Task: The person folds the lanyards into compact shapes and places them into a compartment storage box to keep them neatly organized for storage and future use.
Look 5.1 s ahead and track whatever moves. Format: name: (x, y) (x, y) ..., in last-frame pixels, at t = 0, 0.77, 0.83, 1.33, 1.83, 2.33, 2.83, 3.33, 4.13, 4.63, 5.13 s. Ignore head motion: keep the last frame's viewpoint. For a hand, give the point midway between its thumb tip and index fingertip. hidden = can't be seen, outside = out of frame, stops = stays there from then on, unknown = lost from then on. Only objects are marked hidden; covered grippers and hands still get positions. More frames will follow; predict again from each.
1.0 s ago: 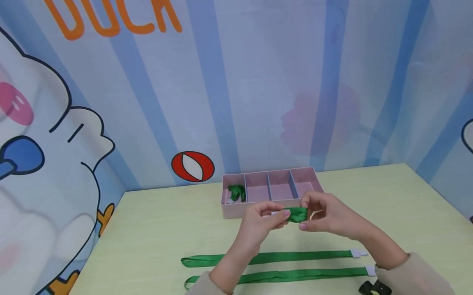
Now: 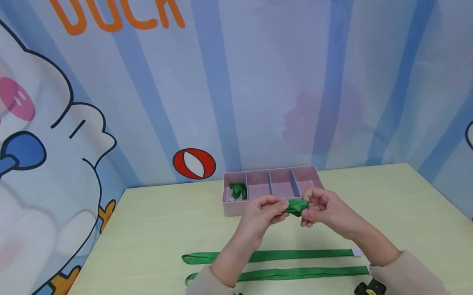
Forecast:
green lanyard with white clip: (296, 207) (292, 197) (291, 197) (290, 199) (287, 210) (284, 215) (285, 212) (285, 212) (266, 199) (257, 194) (259, 185)
left hand: (283, 198) (279, 190) (279, 189) (279, 194) (278, 204) (276, 210) (278, 208) (277, 207) (259, 196) (251, 191) (253, 183)
right hand: (298, 206) (293, 195) (293, 195) (291, 193) (289, 202) (287, 206) (286, 201) (286, 201) (312, 173) (312, 177) (312, 178)

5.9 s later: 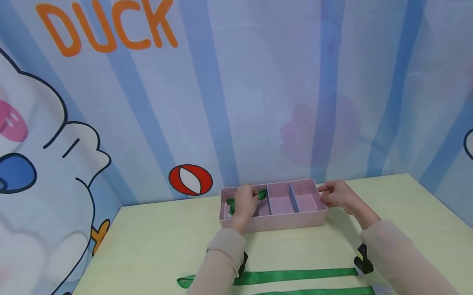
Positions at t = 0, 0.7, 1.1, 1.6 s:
left hand: (256, 191) (258, 194) (257, 192) (247, 218)
right hand: (312, 192) (313, 193) (315, 188) (320, 204)

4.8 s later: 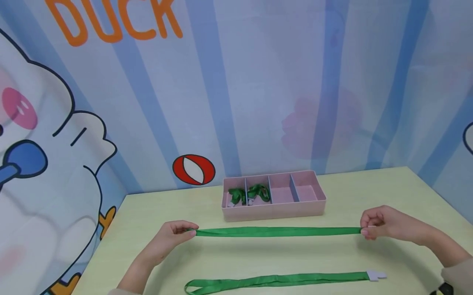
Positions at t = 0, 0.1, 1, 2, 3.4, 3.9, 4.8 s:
green lanyard with white clip: (279, 232) (279, 230) (278, 220) (282, 218) (282, 233) (284, 238) (282, 235)
left hand: (200, 223) (200, 221) (195, 215) (199, 218) (226, 205) (247, 202) (275, 204)
right hand: (354, 226) (354, 225) (354, 214) (359, 203) (324, 184) (309, 188) (280, 201)

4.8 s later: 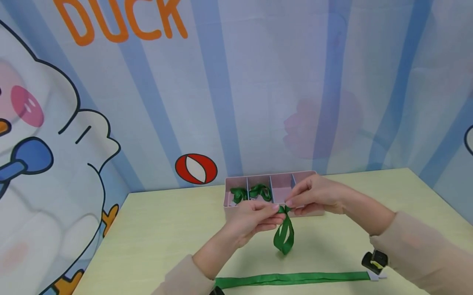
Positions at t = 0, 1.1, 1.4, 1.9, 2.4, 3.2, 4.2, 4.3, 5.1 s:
green lanyard with white clip: (284, 234) (299, 238) (291, 234) (285, 224) (285, 218) (290, 225) (287, 218) (286, 218) (283, 218)
left hand: (277, 203) (284, 211) (279, 207) (270, 199) (248, 202) (251, 219) (246, 216) (245, 216) (241, 216)
right hand: (282, 200) (279, 197) (280, 203) (282, 219) (318, 225) (334, 217) (326, 206) (324, 205) (319, 206)

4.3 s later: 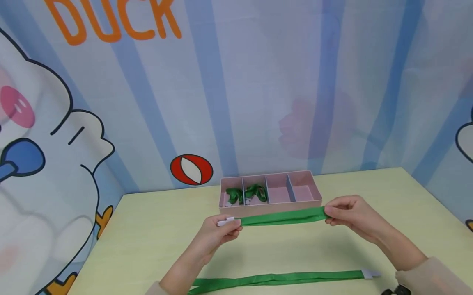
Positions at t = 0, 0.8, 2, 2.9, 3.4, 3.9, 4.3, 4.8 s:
green lanyard with white clip: (282, 218) (278, 218) (285, 218) (290, 221) (291, 222) (288, 218) stops
left hand: (240, 216) (236, 217) (247, 213) (273, 209) (283, 211) (282, 209) (278, 210) (275, 211)
right hand: (319, 205) (314, 206) (316, 200) (296, 203) (283, 207) (282, 206) (282, 210) (288, 213)

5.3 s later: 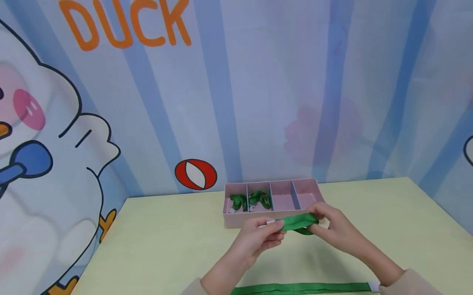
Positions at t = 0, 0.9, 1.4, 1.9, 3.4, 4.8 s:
left hand: (281, 217) (290, 226) (279, 224) (271, 226) (276, 222) (290, 218)
right hand: (300, 215) (303, 191) (302, 214) (307, 225) (302, 212) (292, 212)

